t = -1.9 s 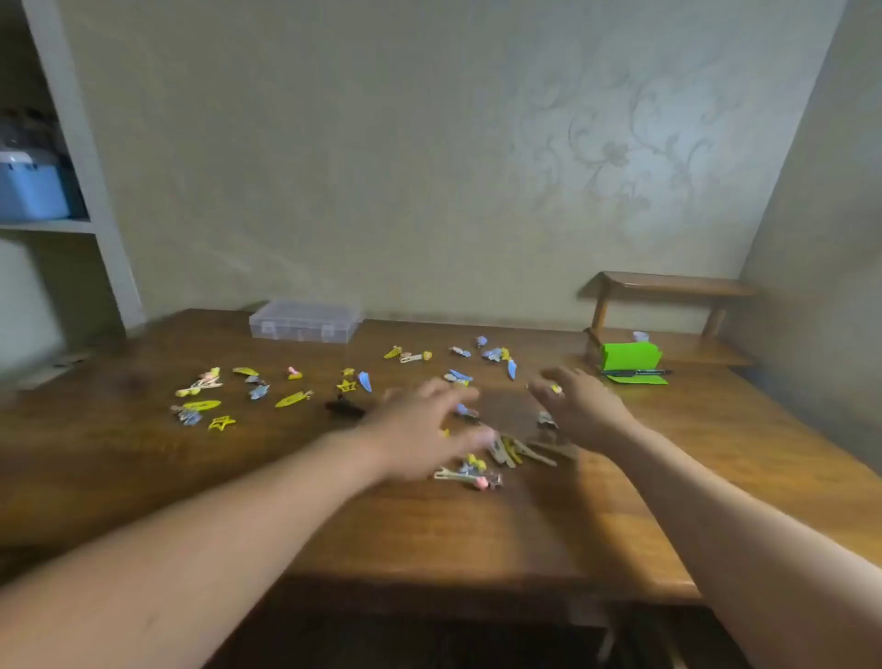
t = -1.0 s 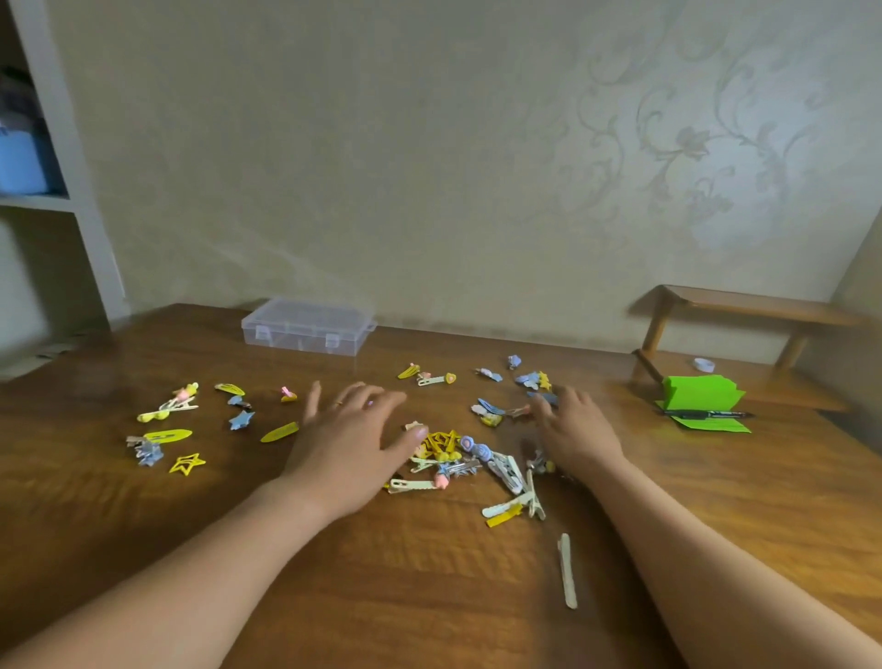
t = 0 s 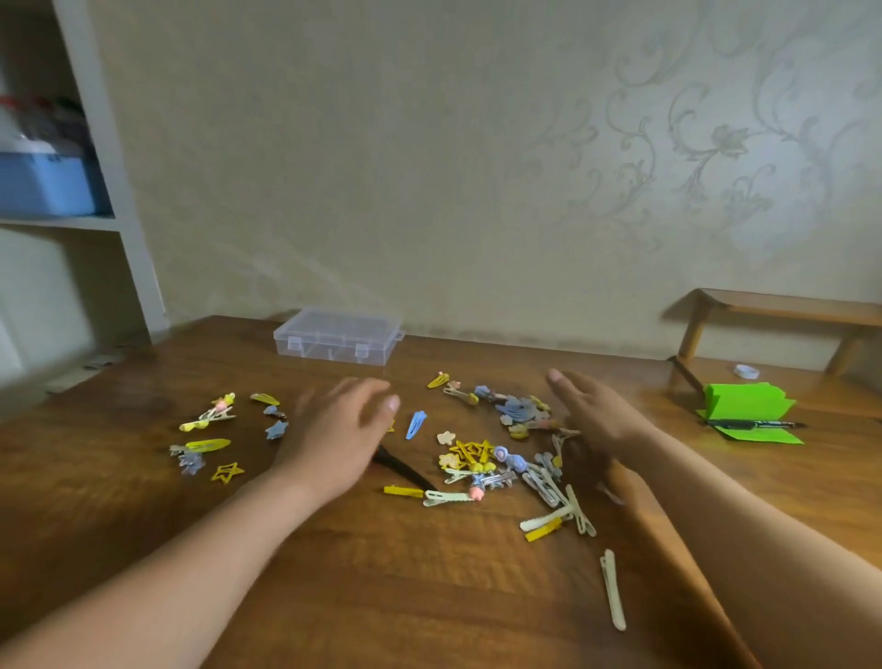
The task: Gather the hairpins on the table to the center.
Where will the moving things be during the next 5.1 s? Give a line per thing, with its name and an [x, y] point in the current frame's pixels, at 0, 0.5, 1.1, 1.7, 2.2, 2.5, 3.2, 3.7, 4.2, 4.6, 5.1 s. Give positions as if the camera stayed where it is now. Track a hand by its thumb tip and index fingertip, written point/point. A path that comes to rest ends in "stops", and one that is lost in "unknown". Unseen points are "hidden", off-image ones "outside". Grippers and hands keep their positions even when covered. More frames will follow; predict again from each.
pile of colorful hairpins: [493, 462] [473, 457] [477, 439] [494, 448] [470, 453] [453, 450] [451, 448] [446, 449] [452, 461] stops
left hand: [393, 392]/[391, 383] [313, 413]/[298, 408] [586, 564]/[548, 476] [520, 402]/[495, 385] [459, 386]/[465, 396] [380, 378]/[381, 384] [292, 387]/[279, 382] [408, 371]/[413, 364] [450, 388]/[472, 400] [465, 377]/[475, 385] [432, 400]/[438, 399]
right hand: [548, 374]/[550, 375] [512, 438]/[536, 444] [538, 398]/[531, 403] [526, 348]/[519, 361] [481, 369]/[477, 366] [465, 365]/[460, 374] [492, 371]/[484, 389] [486, 384]/[483, 396] [480, 388]/[473, 392] [484, 388]/[474, 400] [497, 397]/[496, 402]

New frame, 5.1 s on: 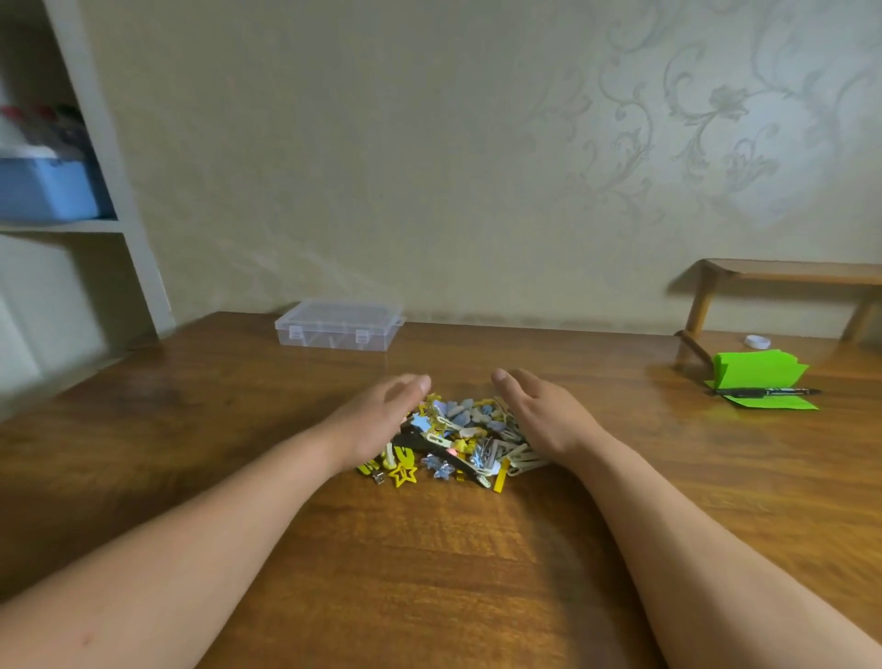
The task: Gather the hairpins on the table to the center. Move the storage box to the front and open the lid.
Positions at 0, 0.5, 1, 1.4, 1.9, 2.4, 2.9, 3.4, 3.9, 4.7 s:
pile of colorful hairpins: [452, 441] [466, 454] [467, 465] stops
clear plastic storage box: [339, 327] [339, 327] [339, 327] [339, 327] [363, 327] [542, 371] [547, 376] [534, 375] [518, 378] [513, 376]
left hand: [429, 376]/[438, 378] [462, 380]/[469, 382] [449, 378]/[463, 397] [353, 324]/[363, 336] [324, 324]/[311, 312] [474, 363]/[473, 377] [537, 400]/[520, 347] [526, 286]/[493, 275] [472, 306]/[464, 319] [450, 367]/[461, 364]
right hand: [497, 372]/[497, 379] [479, 390]/[469, 395] [483, 391]/[477, 398] [439, 348]/[447, 350] [401, 341]/[410, 317] [596, 398]/[612, 363] [564, 400]/[609, 365] [567, 391]/[609, 344] [559, 385]/[582, 361] [551, 404]/[568, 372]

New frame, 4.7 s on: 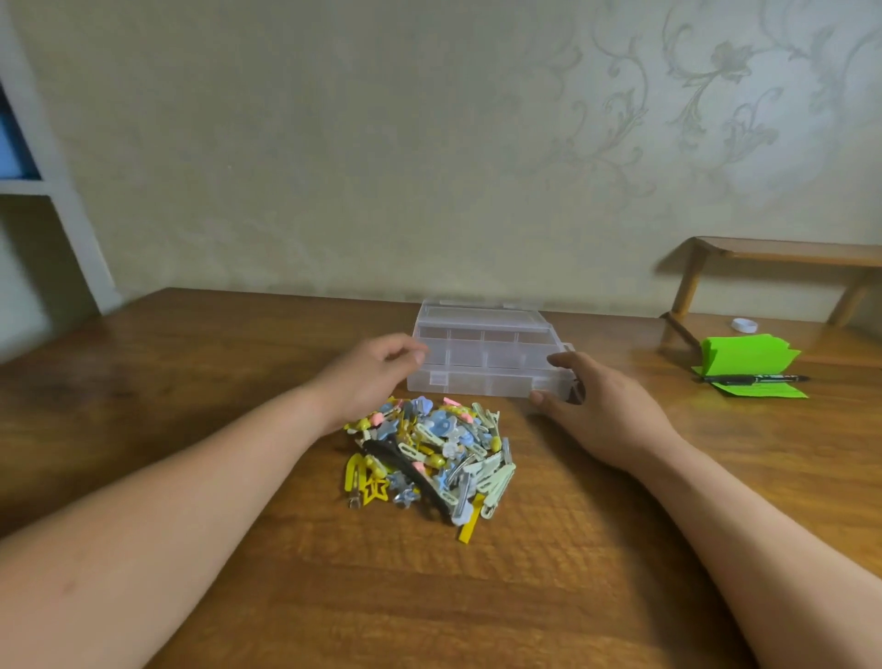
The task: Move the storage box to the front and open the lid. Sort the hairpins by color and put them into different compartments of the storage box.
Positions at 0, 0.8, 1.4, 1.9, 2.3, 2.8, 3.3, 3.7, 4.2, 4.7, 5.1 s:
pale green hair clip: hidden hidden [497, 433] [454, 302] [426, 339] hidden hidden hidden hidden hidden hidden
pale green hair clip: hidden hidden hidden hidden hidden hidden [454, 412] [465, 323] [435, 350] hidden hidden
left hand: [419, 352]/[433, 348] [405, 350]/[408, 376] [414, 340]/[426, 359] [395, 339]/[403, 339] [411, 350]/[405, 339] [407, 342]/[418, 349] [410, 350]/[421, 352] [407, 346]/[420, 344] [408, 347]/[417, 353] [411, 344]/[421, 343] [410, 346]/[420, 340]
right hand: [530, 393]/[549, 358] [511, 401]/[481, 397] [513, 428]/[498, 429] [464, 322]/[462, 329] [444, 342]/[454, 344] [441, 315]/[450, 332] [454, 410]/[463, 416] [463, 329]/[470, 335] [436, 341]/[451, 349] [473, 315]/[468, 323] [481, 403]/[493, 417]

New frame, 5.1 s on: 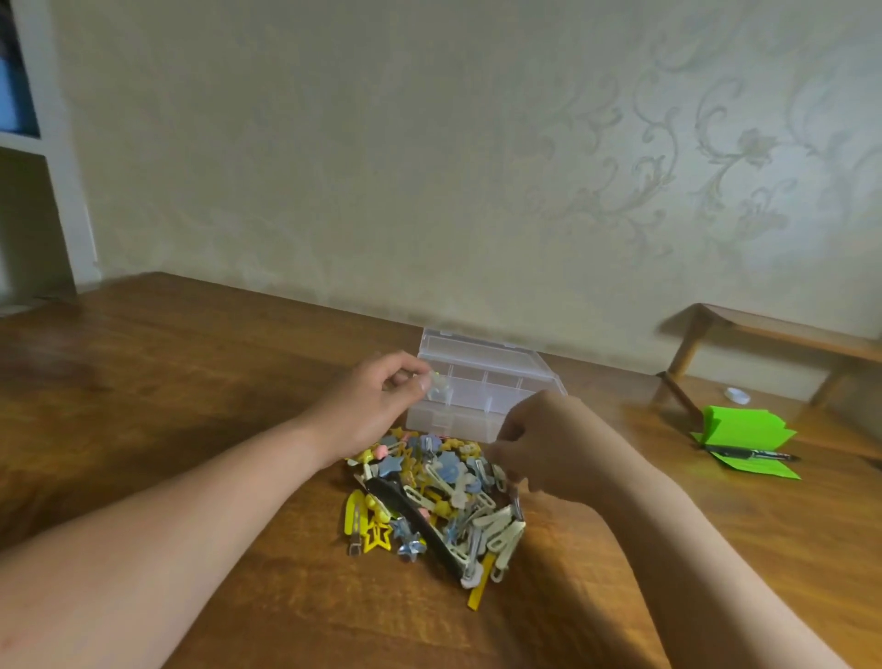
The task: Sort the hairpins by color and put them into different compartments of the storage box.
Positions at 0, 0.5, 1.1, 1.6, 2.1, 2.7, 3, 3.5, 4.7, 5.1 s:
pale green hair clip: [498, 473] [495, 467] [497, 389] [437, 380] hidden hidden hidden hidden hidden hidden
blue flower hair clip: hidden hidden [484, 471] [484, 471] [484, 471] [484, 471] [491, 477] [499, 479] [459, 388] [459, 388]
right hand: [492, 448]/[504, 465] [501, 464]/[514, 478] [500, 399]/[505, 413] [438, 370]/[455, 379] [492, 368]/[497, 388] [504, 453]/[473, 452] [507, 467]/[484, 469] [508, 483]/[497, 470] [492, 381]/[483, 379] [460, 440]/[467, 452]

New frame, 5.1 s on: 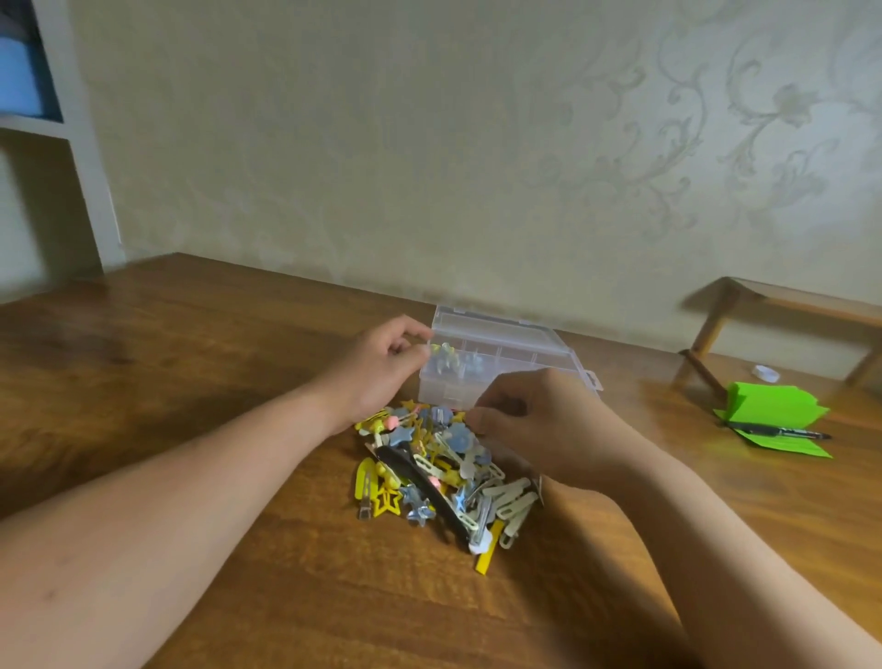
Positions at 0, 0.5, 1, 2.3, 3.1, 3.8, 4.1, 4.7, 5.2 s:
blue hair clip: hidden [464, 439] [524, 332] [469, 361] [469, 361] hidden hidden hidden hidden
blue beaded hair clip: hidden hidden [496, 446] [496, 446] [510, 443] [495, 359] [489, 359] [482, 365] [482, 365]
right hand: [471, 411]/[478, 423] [476, 431]/[462, 421] [524, 349]/[524, 349] [499, 349]/[499, 363] [518, 454]/[516, 450] [500, 358]/[515, 361] [501, 358]/[514, 363] [519, 342]/[512, 354] [487, 449]/[490, 447]

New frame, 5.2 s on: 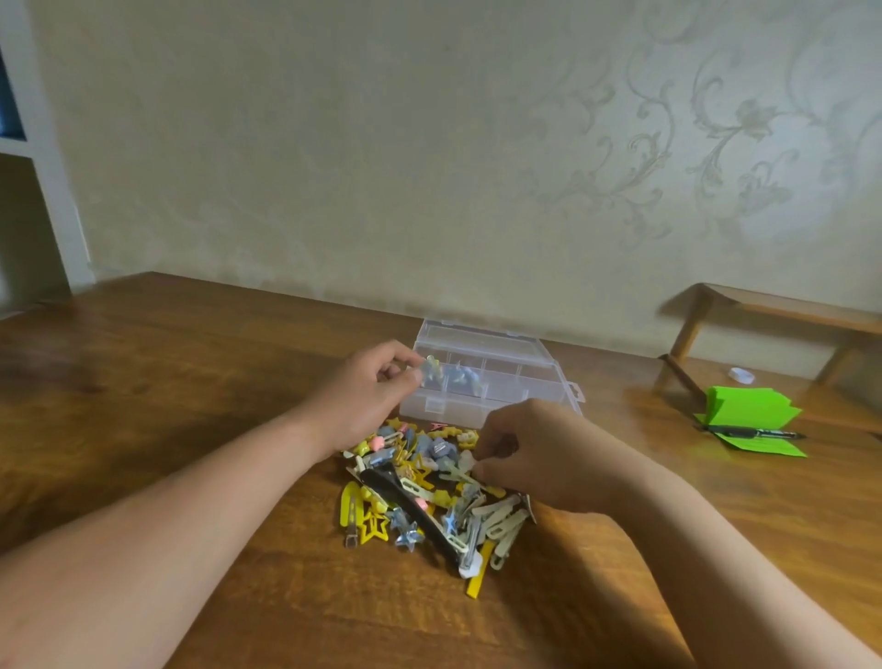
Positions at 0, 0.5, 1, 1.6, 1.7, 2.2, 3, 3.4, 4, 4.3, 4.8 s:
pale blue-gray hair clip: [469, 462] [502, 337] [468, 366] [465, 382] hidden hidden hidden hidden hidden hidden hidden
small yellow hair clip: [467, 439] [467, 439] [467, 439] [467, 439] [467, 439] [475, 443] [484, 440] [500, 345] [491, 377] stops
right hand: [474, 466]/[478, 463] [507, 348]/[509, 348] [476, 367]/[490, 372] [500, 360]/[492, 362] [491, 387]/[480, 389] [487, 438]/[466, 423] [495, 426]/[503, 451] [504, 340]/[505, 341] [517, 338]/[511, 345] [489, 397]/[486, 409] [461, 461]/[461, 464]

